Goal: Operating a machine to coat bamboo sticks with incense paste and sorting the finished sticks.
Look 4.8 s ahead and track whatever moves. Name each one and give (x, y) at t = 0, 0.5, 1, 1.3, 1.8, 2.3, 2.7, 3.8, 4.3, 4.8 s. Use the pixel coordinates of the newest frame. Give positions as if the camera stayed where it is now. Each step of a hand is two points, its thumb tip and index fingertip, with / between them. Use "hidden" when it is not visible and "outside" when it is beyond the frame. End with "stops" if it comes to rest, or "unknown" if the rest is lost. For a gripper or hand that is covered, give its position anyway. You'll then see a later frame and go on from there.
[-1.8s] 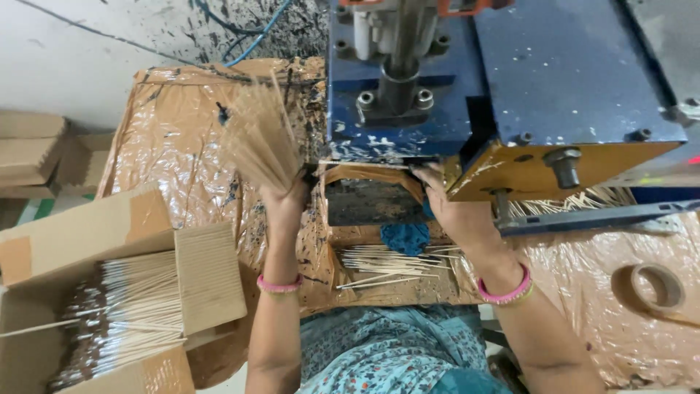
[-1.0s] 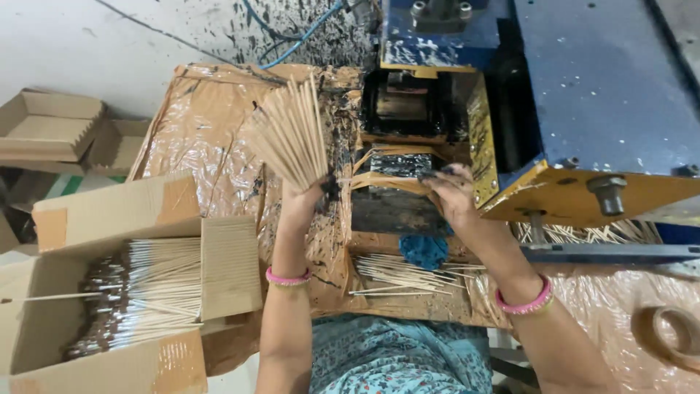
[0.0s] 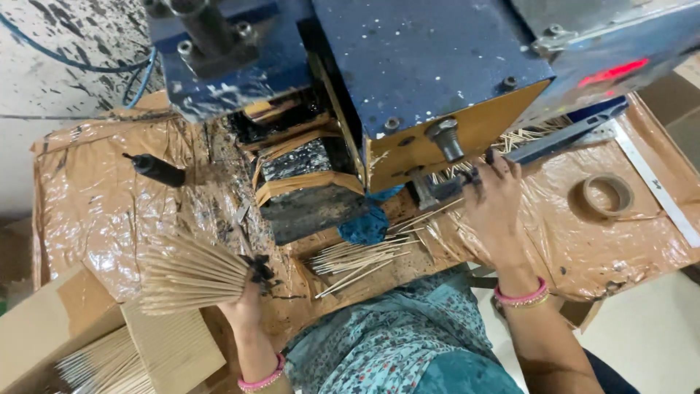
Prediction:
bundle of wooden sticks: (197, 276) (264, 190) (267, 290) (312, 268) (199, 154) (220, 138) (218, 159) (216, 150) (209, 152) (248, 266)
single wooden stick: hidden (330, 168) (343, 213) (351, 242) (294, 170) (307, 164) (316, 168) hidden hidden hidden
left hand: (255, 267)/(251, 258) (289, 232)/(287, 211) (287, 296)/(281, 285) (309, 298)/(305, 281) (244, 188)/(243, 174) (264, 175)/(260, 161) (264, 189)/(264, 178) (255, 192)/(253, 177) (262, 191)/(257, 172) (283, 283)/(281, 267)
right hand: (458, 181)/(462, 168) (378, 194)/(369, 158) (373, 249)/(364, 229) (380, 227)/(374, 214) (353, 165)/(332, 162) (363, 180)/(348, 161) (377, 169)/(370, 160) (374, 161)/(353, 155) (377, 159)/(369, 150) (436, 215)/(435, 199)

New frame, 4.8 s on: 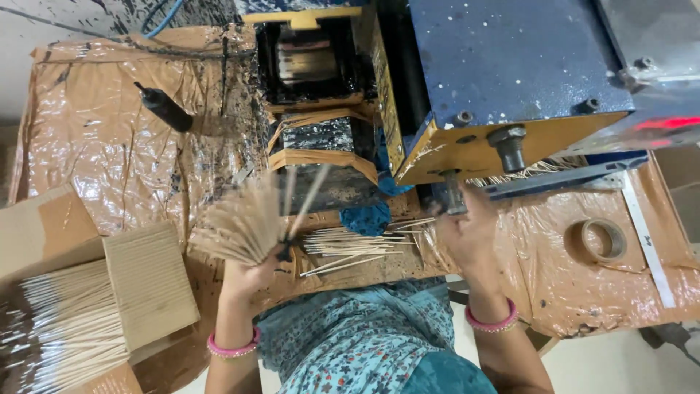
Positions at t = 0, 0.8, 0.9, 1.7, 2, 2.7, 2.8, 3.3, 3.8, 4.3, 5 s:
bundle of wooden sticks: (241, 227) (224, 92) (223, 95) (309, 224) (209, 118) (207, 102) (201, 146) (306, 214) (229, 95) (220, 117) (215, 140)
single wooden stick: (308, 202) (297, 133) (296, 134) hidden hidden hidden hidden hidden hidden hidden hidden
single wooden stick: hidden hidden hidden (352, 223) (318, 152) (315, 125) (351, 151) hidden hidden hidden hidden
single wooden stick: hidden hidden hidden hidden hidden hidden hidden (368, 208) (328, 131) (330, 132) hidden
left hand: (274, 249)/(275, 233) (266, 141)/(267, 128) (265, 143)/(266, 130) (293, 251)/(298, 219) (254, 174)/(252, 151) (261, 150)/(262, 140) (253, 171)/(251, 162) (297, 241)/(295, 210) (269, 143)/(271, 130) (266, 160)/(268, 150) (258, 180)/(257, 157)
right hand: (441, 209)/(443, 193) (390, 155)/(381, 136) (387, 151)/(385, 139) (402, 207)/(399, 189) (383, 165)/(372, 150) (393, 142)/(381, 130) (425, 164)/(419, 158) (409, 206)/(404, 178) (389, 150)/(373, 129) (407, 151)/(401, 143) (387, 173)/(379, 161)

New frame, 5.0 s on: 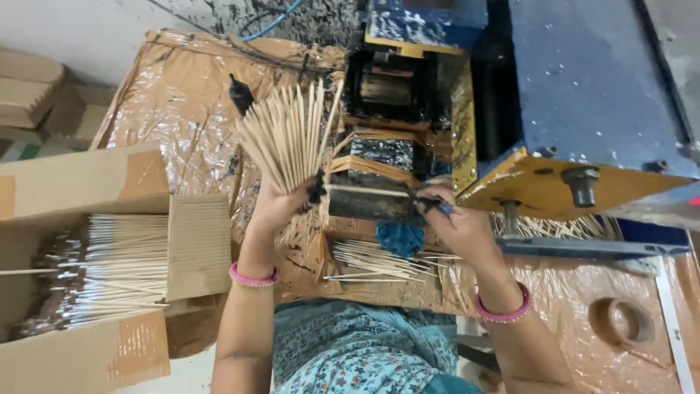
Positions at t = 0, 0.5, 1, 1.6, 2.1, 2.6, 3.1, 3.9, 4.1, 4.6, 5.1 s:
bundle of wooden sticks: (287, 140) (301, 102) (253, 166) (288, 124) (302, 96) (268, 225) (294, 165) (291, 100) (262, 171) (315, 173) (300, 90)
single wooden stick: (370, 190) (350, 148) hidden hidden hidden hidden hidden hidden hidden hidden hidden
single wooden stick: hidden hidden (292, 141) (369, 167) (351, 142) hidden hidden hidden hidden hidden hidden
single wooden stick: hidden hidden hidden hidden hidden hidden (379, 196) (381, 144) hidden hidden hidden
single wooden stick: hidden hidden hidden hidden hidden hidden hidden hidden hidden (393, 210) (356, 138)
left hand: (312, 183)/(318, 163) (324, 150)/(327, 137) (293, 200)/(292, 182) (308, 177)/(317, 154) (325, 146)/(329, 134) (293, 247)/(289, 232) (318, 206)/(324, 195) (325, 149)/(327, 145) (293, 204)/(289, 188) (329, 219)/(336, 202) (323, 139)/(326, 128)
right hand: (428, 203)/(424, 190) (432, 183)/(427, 168) (511, 220)/(510, 223) (421, 187)/(410, 175) (430, 174)/(431, 160) (520, 228)/(526, 213) (426, 202)/(427, 190) (441, 170)/(433, 158) (513, 216)/(513, 209) (436, 216)/(435, 200) (428, 174)/(421, 150)

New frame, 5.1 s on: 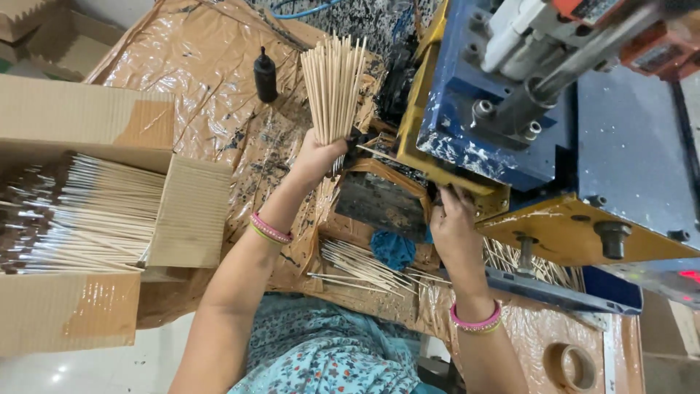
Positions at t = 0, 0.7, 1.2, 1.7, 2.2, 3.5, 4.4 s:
bundle of wooden sticks: (332, 93) (253, 226) (318, 117) (341, 95) (262, 157) (308, 107) (337, 178)
single wooden stick: hidden hidden (389, 192) (374, 154) hidden hidden hidden
left hand: (344, 146)/(348, 136) (283, 251)/(284, 240) (328, 172)/(337, 157) (352, 144)/(355, 138) (297, 197)/(301, 189) (332, 160)/(340, 151) (338, 215)/(347, 195)
right hand: (441, 204)/(439, 179) (508, 268)/(527, 258) (439, 217)/(433, 204) (439, 194)/(438, 176) (526, 269)/(541, 257) (457, 208)/(460, 202) (427, 230)/(436, 199)

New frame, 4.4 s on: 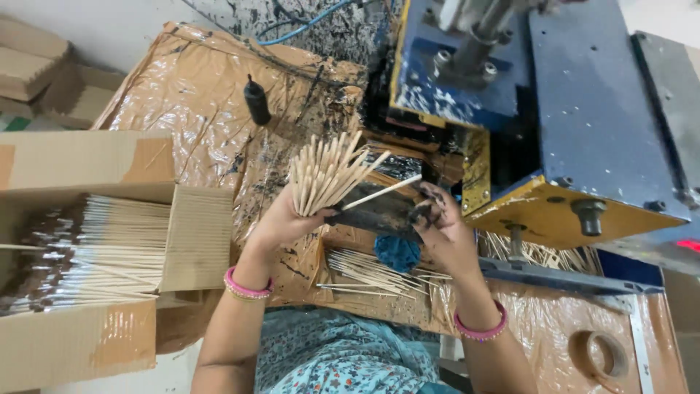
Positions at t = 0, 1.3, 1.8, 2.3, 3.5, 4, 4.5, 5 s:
bundle of wooden sticks: (326, 177) (327, 78) (353, 104) (377, 127) (317, 76) (232, 181) (298, 91) (332, 75)
single wooden stick: (381, 193) (388, 141) hidden hidden (360, 125) hidden hidden hidden
single wooden stick: hidden hidden hidden hidden hidden hidden (374, 156) (369, 130)
left hand: (330, 213)/(336, 193) (342, 127)/(343, 116) unknown
right hand: (418, 222)/(424, 191) (438, 174)/(430, 151) unknown

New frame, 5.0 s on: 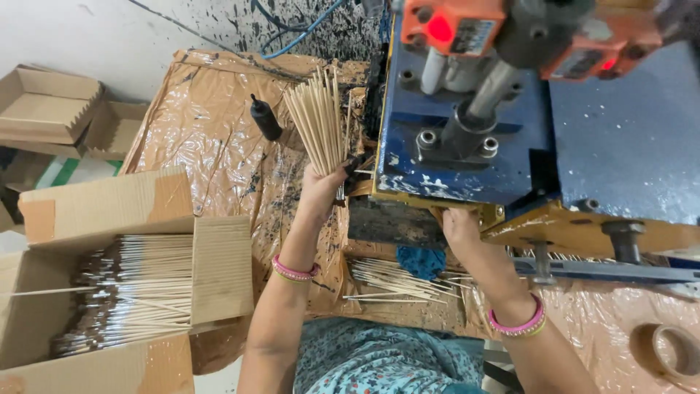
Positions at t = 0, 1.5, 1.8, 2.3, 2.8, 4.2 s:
bundle of wooden sticks: (318, 124) (316, 117) (297, 128) (312, 257) (304, 114) (294, 183)
single wooden stick: hidden (363, 166) (385, 170) hidden hidden hidden
single wooden stick: hidden hidden hidden (389, 242) (384, 164) hidden
left hand: (344, 171)/(345, 163) (339, 164)/(342, 161) (329, 172)/(333, 171) (326, 269)/(323, 268) (329, 165)/(331, 155) (323, 225)/(325, 208)
right hand: (449, 210)/(449, 199) (445, 205)/(441, 193) (452, 202)/(444, 188) (473, 266)/(480, 243) (438, 183)/(426, 172) (442, 228)/(443, 214)

